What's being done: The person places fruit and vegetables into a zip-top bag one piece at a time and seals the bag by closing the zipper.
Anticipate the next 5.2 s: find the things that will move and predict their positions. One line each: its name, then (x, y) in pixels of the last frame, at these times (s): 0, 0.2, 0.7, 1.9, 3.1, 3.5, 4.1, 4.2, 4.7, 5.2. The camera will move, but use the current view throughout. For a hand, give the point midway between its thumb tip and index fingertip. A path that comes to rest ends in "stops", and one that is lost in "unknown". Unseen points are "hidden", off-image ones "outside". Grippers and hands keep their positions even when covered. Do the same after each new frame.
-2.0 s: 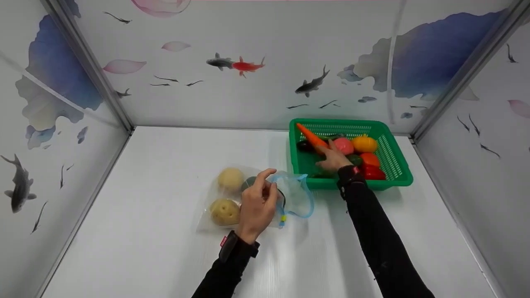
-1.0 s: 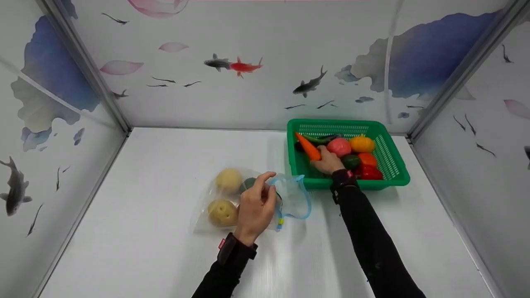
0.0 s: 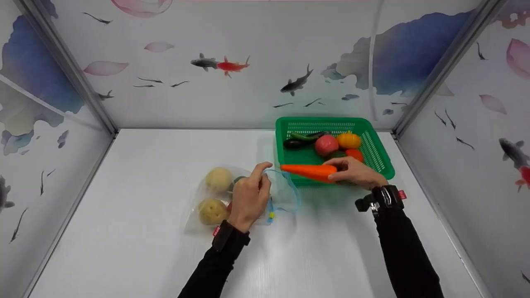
orange carrot: (312, 171) (301, 183) (303, 191) hidden (212, 224) stops
red bell pepper: (356, 168) (356, 168) (356, 168) (356, 168) (356, 168) (352, 169) (349, 163) (345, 161) (312, 172) (283, 190)
right hand: (327, 174) (320, 185) (320, 191) unknown

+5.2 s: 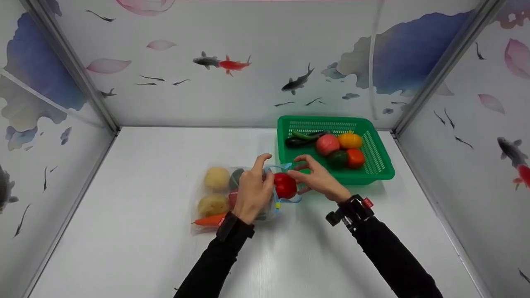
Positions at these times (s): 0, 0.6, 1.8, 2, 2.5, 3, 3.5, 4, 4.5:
red bell pepper: (284, 185) (277, 196) stops
dark green avocado: (337, 159) (337, 159) (337, 159) (334, 158) (335, 160) (335, 160) (320, 156) (279, 182) hidden
right hand: (295, 168) (318, 159) (342, 158) (340, 158) (338, 160) (336, 160) (323, 154) (290, 176) (296, 172)

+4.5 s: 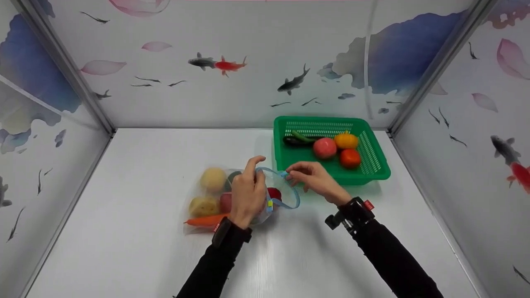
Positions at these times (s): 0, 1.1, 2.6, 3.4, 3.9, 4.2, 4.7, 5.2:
orange-red tomato: (350, 158) (350, 158) (339, 164) (330, 164) (290, 190) hidden hidden hidden
right hand: (293, 172) (351, 156) (341, 162) (333, 161) (296, 184) (282, 180) (304, 180) (325, 167)

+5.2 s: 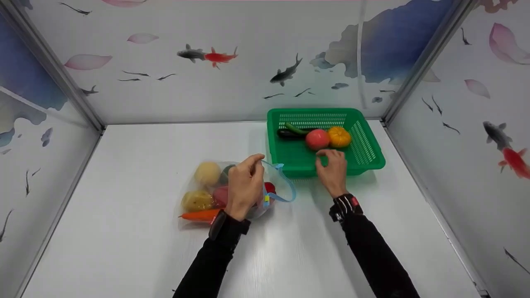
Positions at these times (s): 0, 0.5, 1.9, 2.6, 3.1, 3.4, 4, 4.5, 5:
green chili pepper: hidden (310, 162) (300, 160) (277, 186) (270, 186) (248, 193) (198, 208) stops
right hand: (320, 158) (306, 161) (307, 163) (288, 186) (272, 184) (264, 184) (293, 171) (314, 148) (313, 142)

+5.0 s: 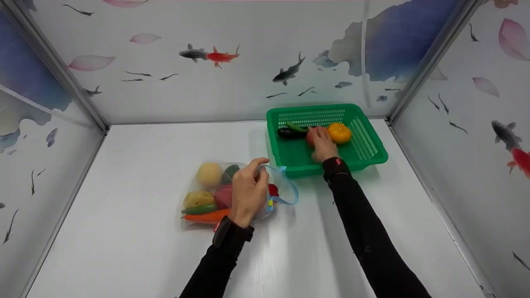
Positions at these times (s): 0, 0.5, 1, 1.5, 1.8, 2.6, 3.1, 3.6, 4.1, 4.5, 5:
clear zip-top bag with blue zipper: (238, 192) (237, 192) (235, 192) (236, 192) (237, 192) (236, 192) (232, 192) (238, 183) (246, 178) (244, 151) (238, 173)
orange carrot: (208, 217) (208, 217) (208, 217) (208, 217) (208, 217) (208, 217) (208, 217) (218, 218) (229, 219) (252, 201) (220, 212)
red bell pepper: (272, 191) (272, 191) (272, 191) (272, 191) (272, 191) hidden hidden (266, 179) (266, 180) (258, 149) (254, 168)
dark green avocado: hidden hidden hidden hidden hidden hidden hidden (247, 199) (245, 200) (248, 177) (230, 189)
pinkish-red apple: (316, 137) (323, 144) (321, 147) (321, 144) (317, 147) (278, 180) (244, 184) (201, 189) hidden hidden hidden
left hand: (270, 166) (270, 166) (267, 167) (271, 167) (271, 166) (271, 159) (261, 148) (243, 130) (242, 124) (194, 103) (224, 129)
right hand: (316, 141) (327, 145) (321, 146) (323, 142) (318, 146) (283, 177) (264, 181) (281, 163) (291, 160) (267, 113) (280, 146)

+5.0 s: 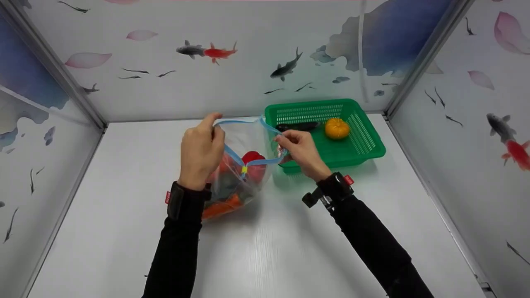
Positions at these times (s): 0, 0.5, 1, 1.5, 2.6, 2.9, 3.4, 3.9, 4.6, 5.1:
clear zip-top bag with blue zipper: (238, 169) (251, 176) (245, 178) (247, 178) (248, 180) (249, 184) (249, 182) (248, 180) (250, 182) (251, 183)
orange carrot: (220, 207) (239, 209) (208, 213) stops
red bell pepper: (253, 164) (268, 173) (273, 177) stops
dark green avocado: (230, 185) (242, 192) hidden hidden hidden hidden hidden hidden hidden hidden
curved green chili pepper: (298, 142) (298, 142) (298, 142) (298, 142) (305, 124) (317, 125) (292, 152) (275, 162) hidden hidden
left hand: (224, 125) (250, 145) (256, 147) (257, 149) (268, 149) (267, 148) (268, 143) (271, 141) (267, 148) (270, 150)
right hand: (279, 141) (290, 155) (308, 149) (309, 143) (313, 130) (321, 130) (304, 152) (276, 162) (321, 138) (342, 131)

